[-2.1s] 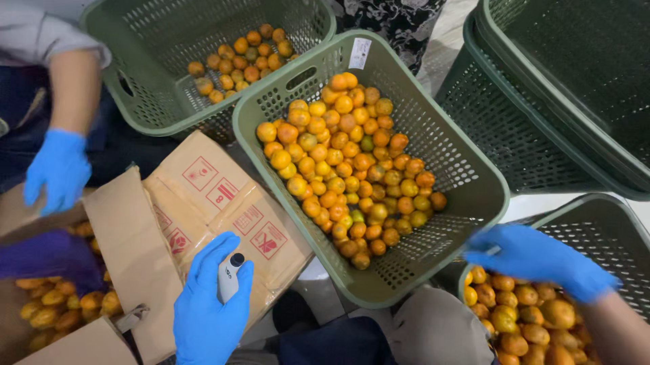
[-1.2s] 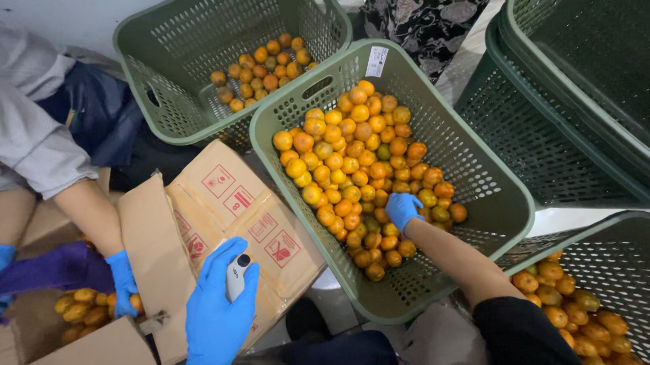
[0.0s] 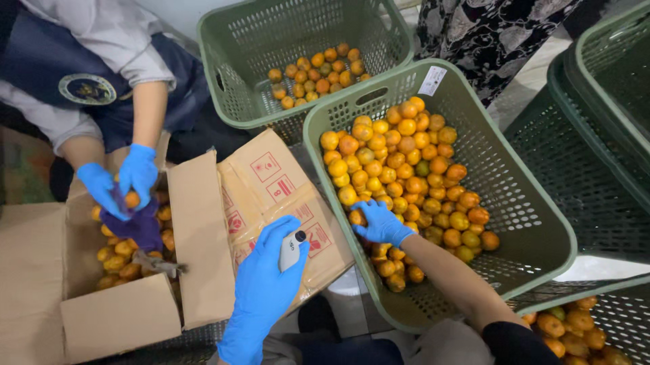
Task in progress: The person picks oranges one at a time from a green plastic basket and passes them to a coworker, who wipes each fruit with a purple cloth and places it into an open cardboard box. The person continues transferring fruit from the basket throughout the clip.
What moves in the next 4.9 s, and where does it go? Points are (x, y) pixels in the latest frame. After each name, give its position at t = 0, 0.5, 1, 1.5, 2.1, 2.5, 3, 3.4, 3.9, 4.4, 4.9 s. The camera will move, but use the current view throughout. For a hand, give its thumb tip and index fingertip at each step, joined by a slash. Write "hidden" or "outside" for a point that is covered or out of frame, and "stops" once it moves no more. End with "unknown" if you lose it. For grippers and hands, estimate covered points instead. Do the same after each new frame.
small white action camera: (291, 250) (297, 246) (293, 259) (300, 253) (297, 265) (306, 264) (291, 260) (292, 259) (295, 263) (293, 248) (290, 268)
small orange: (357, 217) (399, 219) hidden hidden hidden hidden hidden hidden hidden hidden hidden
handful of yellow oranges: hidden hidden hidden (346, 183) (488, 233) hidden hidden hidden hidden hidden hidden
left hand: (304, 248)/(293, 223) (309, 244)/(297, 219) (306, 257)/(292, 232) (302, 259)/(290, 226) (306, 263)/(291, 233) (313, 263)/(301, 231) (301, 259)/(286, 228) (304, 258)/(289, 229) (304, 259)/(290, 229) (298, 249)/(285, 220) (300, 266)/(286, 232)
right hand: (352, 226)/(352, 205) (390, 234)/(390, 222) (443, 263)/(443, 255) (329, 179)/(353, 167) (479, 231)/(460, 216) (429, 233)/(425, 218) (364, 220)/(361, 207) (409, 253)/(402, 226) (409, 249)/(404, 227) (363, 224)/(354, 208) (543, 339)/(546, 319)

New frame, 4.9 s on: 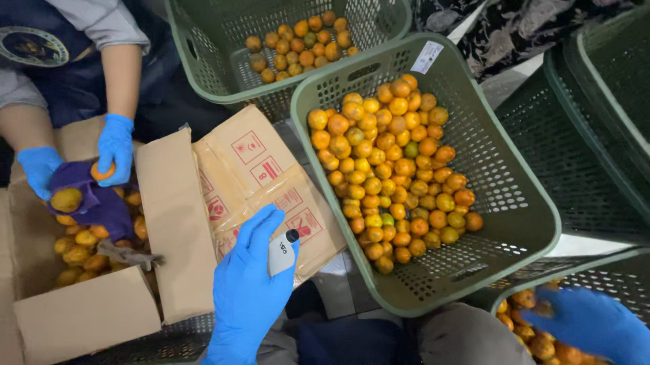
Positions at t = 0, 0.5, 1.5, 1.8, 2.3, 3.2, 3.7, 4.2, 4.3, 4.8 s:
small white action camera: (282, 251) (271, 233) (270, 238) (268, 236) (271, 248) (273, 239) (269, 253) (265, 241) (266, 240) (264, 249)
small orange: hidden hidden hidden hidden hidden (347, 210) outside hidden hidden hidden
small orange: hidden hidden hidden hidden hidden hidden hidden (438, 177) (440, 176) (589, 358)
left hand: (292, 249)/(278, 213) (281, 231)/(268, 202) (282, 232)/(268, 208) (283, 231)/(269, 206) (287, 241)/(273, 214) (283, 236)/(270, 206) (285, 246)/(272, 216) (280, 236)/(267, 209) (281, 236)/(267, 210) (281, 243)/(270, 214)
right hand: (518, 312)/(519, 293) (345, 192)/(339, 188) (355, 241)/(361, 222) (365, 249)/(367, 232) (527, 330)/(535, 300) (337, 211)/(337, 199) (505, 300)/(509, 284) (439, 193)/(435, 183) (436, 190)/(439, 180) (540, 304)/(536, 275)

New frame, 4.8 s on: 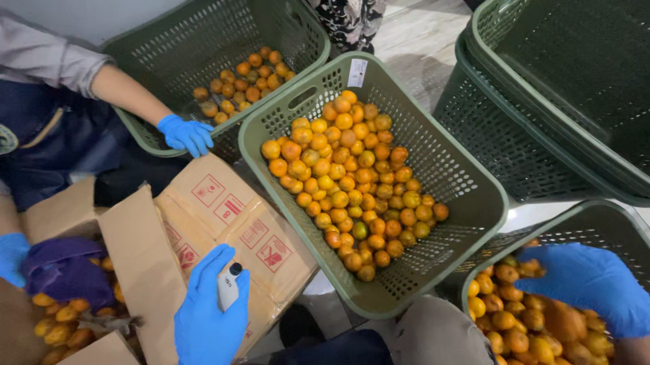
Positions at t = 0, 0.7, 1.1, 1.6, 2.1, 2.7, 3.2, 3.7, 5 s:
small white action camera: (229, 286) (229, 273) (229, 279) (225, 278) (225, 278) (235, 281) (228, 273) (233, 284) (233, 296)
small orange: hidden hidden hidden hidden hidden hidden (423, 204) (567, 319) hidden
right hand: (510, 277)/(503, 250) (407, 220)/(393, 201) (458, 240)/(434, 207) (375, 230)/(375, 221) (383, 238)/(365, 223) (441, 230)/(445, 223) (412, 239)/(418, 226) (498, 284)/(495, 259) (480, 278)/(476, 251)

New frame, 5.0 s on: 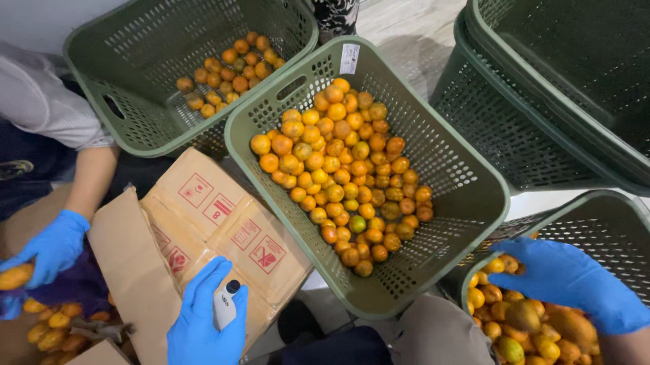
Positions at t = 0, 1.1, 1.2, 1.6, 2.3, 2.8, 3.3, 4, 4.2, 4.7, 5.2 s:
small white action camera: (225, 303) (227, 291) (233, 287) (228, 279) (239, 291) (228, 289) (237, 280) (218, 284) (218, 285) (221, 291) (229, 285)
left hand: (244, 294)/(225, 266) (242, 282)/(223, 258) (246, 279)/(226, 255) (241, 272)/(221, 249) (250, 282)/(231, 256) (242, 279)/(224, 255) (249, 271)/(231, 247) (234, 274)/(212, 249) (233, 277)/(212, 253) (237, 281)/(217, 257) (245, 278)/(225, 254)
right hand: (481, 273)/(477, 244) (496, 255)/(486, 230) (451, 221)/(443, 198) (378, 146)/(359, 133) (396, 187)/(391, 170) (336, 153)/(345, 134) (345, 168)/(347, 147) (349, 199)/(330, 180) (347, 209)/(335, 182) (424, 229)/(427, 202) (357, 208)/(348, 188)

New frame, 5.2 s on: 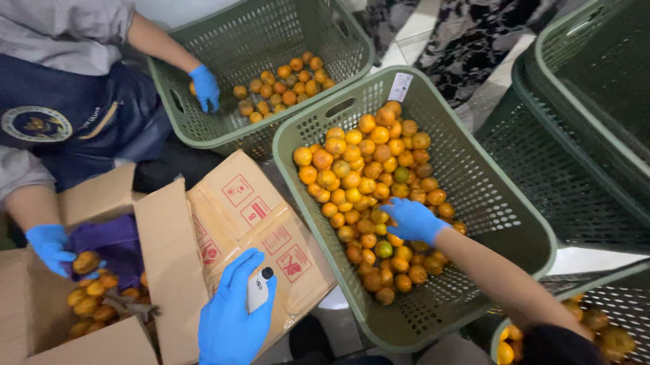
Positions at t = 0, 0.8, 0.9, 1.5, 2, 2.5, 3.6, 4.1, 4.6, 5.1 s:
brownish orange: hidden (394, 220) (427, 232) hidden hidden hidden hidden hidden hidden hidden
handful of oranges: hidden hidden hidden hidden (361, 230) outside hidden hidden hidden hidden
right hand: (387, 234)/(381, 212) (392, 237)/(385, 214) (427, 254)/(419, 226) (383, 229)/(381, 209) (359, 241)/(367, 226) (504, 315)/(502, 283) (527, 304)/(500, 266) (375, 260)/(357, 233) (419, 254)/(398, 222) (418, 241)/(402, 230)

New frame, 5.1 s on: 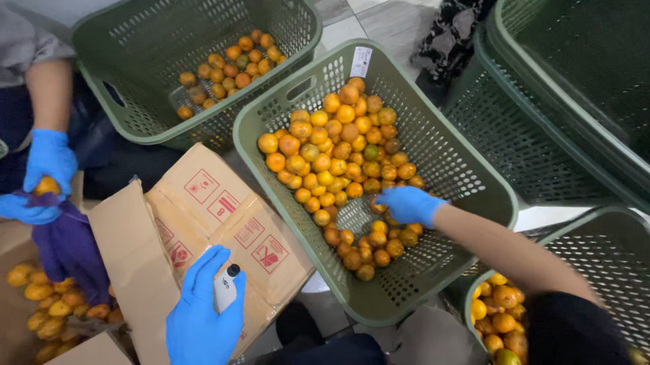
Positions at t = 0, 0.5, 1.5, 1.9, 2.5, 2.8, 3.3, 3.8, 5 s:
right hand: (393, 215)/(376, 206) (387, 213)/(387, 201) (368, 238)/(382, 224) (369, 234)/(375, 224) (378, 217)/(374, 204) (350, 222)/(348, 214) (329, 244)/(323, 224) (386, 214)/(388, 211) (348, 268)/(351, 245)

